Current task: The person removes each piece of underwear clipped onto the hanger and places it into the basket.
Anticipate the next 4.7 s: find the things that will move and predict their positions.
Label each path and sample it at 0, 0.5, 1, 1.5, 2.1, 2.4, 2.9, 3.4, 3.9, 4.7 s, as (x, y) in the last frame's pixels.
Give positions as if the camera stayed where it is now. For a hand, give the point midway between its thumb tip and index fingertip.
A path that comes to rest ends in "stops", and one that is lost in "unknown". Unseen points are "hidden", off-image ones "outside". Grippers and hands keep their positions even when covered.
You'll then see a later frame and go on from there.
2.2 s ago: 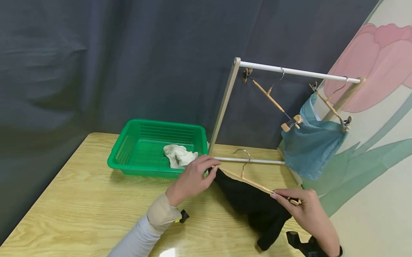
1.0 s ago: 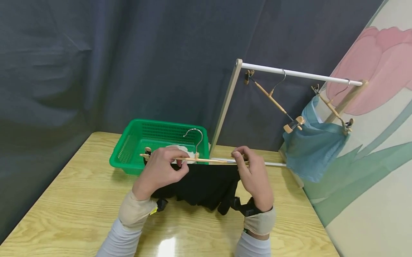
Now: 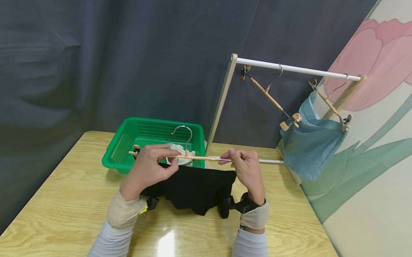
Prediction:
black underwear: (193, 187) (179, 201) (179, 201) (178, 201) (178, 201) (175, 200) (175, 199) (175, 199) (175, 200) (181, 206)
wooden clip hanger: (187, 157) (187, 155) (191, 156) (193, 159) (194, 159) (193, 160) (193, 161) (195, 161) stops
left hand: (183, 160) (183, 159) (187, 159) (188, 161) (190, 158) (178, 148) (168, 153) (170, 157) (164, 157) (161, 155)
right hand: (229, 154) (228, 146) (210, 154) (203, 163) (205, 162) (204, 163) (205, 164) (205, 163) stops

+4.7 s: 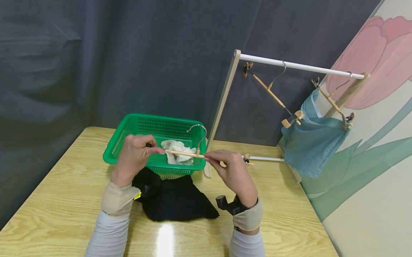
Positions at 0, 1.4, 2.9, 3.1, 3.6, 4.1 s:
wooden clip hanger: (198, 156) (239, 162) (313, 131) (316, 122) (318, 96) (308, 98)
left hand: (163, 152) (203, 141) (220, 123) (220, 123) (220, 124) (222, 127)
right hand: (209, 159) (250, 166) (321, 132) (325, 121) (325, 96) (316, 97)

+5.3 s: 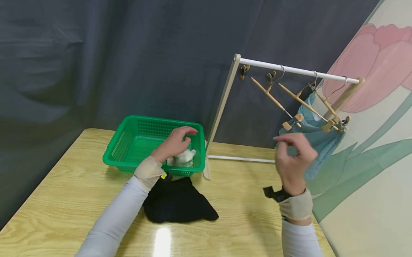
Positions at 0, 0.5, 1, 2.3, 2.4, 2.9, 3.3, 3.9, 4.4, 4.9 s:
black underwear: (178, 202) (168, 199) (159, 199) (169, 217) (171, 215) (178, 206) (184, 186) (186, 140) (186, 131) (183, 133)
left hand: (198, 134) (138, 135) (118, 138) (116, 140) (116, 140) (115, 142) stops
right hand: (286, 137) (184, 190) (172, 200) (181, 204) (183, 203) (187, 192) (196, 179) (199, 133) (197, 121) (192, 121)

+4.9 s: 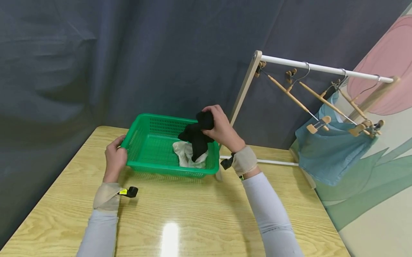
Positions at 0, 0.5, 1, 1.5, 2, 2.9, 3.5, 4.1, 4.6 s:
black underwear: (198, 135) (194, 149) (194, 152) (203, 154) (229, 157) stops
light blue underwear: (332, 153) (332, 153) (332, 153) (332, 153) (332, 153) (332, 153) (332, 153) (339, 149) (338, 152)
left hand: (127, 142) (127, 142) (127, 142) (127, 142) (128, 143) (170, 128) (223, 125) (235, 123) (237, 123)
right hand: (206, 121) (198, 136) (200, 141) (201, 147) (209, 153) (321, 145) (383, 117) (366, 121) (382, 124)

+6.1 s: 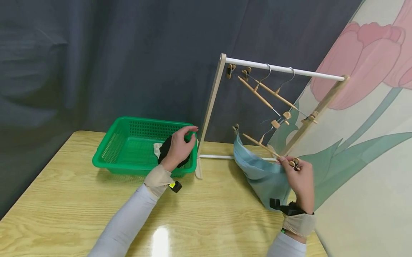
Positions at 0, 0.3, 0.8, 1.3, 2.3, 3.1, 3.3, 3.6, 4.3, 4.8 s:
light blue underwear: (265, 177) (251, 181) (231, 187) (204, 185) (190, 176) (190, 181) (179, 194) stops
wooden clip hanger: (260, 144) (239, 148) (221, 157) (190, 154) (179, 146) (181, 146) (182, 147) (182, 147) (193, 158) (197, 163)
left hand: (202, 131) (204, 138) (205, 144) (189, 155) (177, 147) (179, 148) (180, 149) (180, 149) (188, 157) (174, 142)
right hand: (285, 159) (268, 162) (257, 170) (232, 157) (227, 147) (229, 146) (229, 146) (230, 138) (200, 162) (204, 166)

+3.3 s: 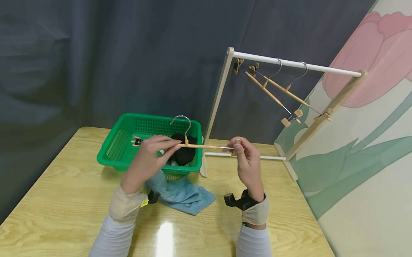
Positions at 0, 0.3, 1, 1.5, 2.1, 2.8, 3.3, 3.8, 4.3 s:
wooden clip hanger: (187, 146) (187, 146) (198, 158) (202, 162) (206, 162) (212, 163) (211, 163) (208, 162) (206, 161)
left hand: (185, 148) (185, 148) (193, 156) (178, 140) (182, 152) (181, 157) (182, 156) (178, 154) (174, 154)
right hand: (236, 145) (237, 137) (206, 161) (209, 165) (212, 166) (220, 167) (218, 167) (216, 166) (214, 165)

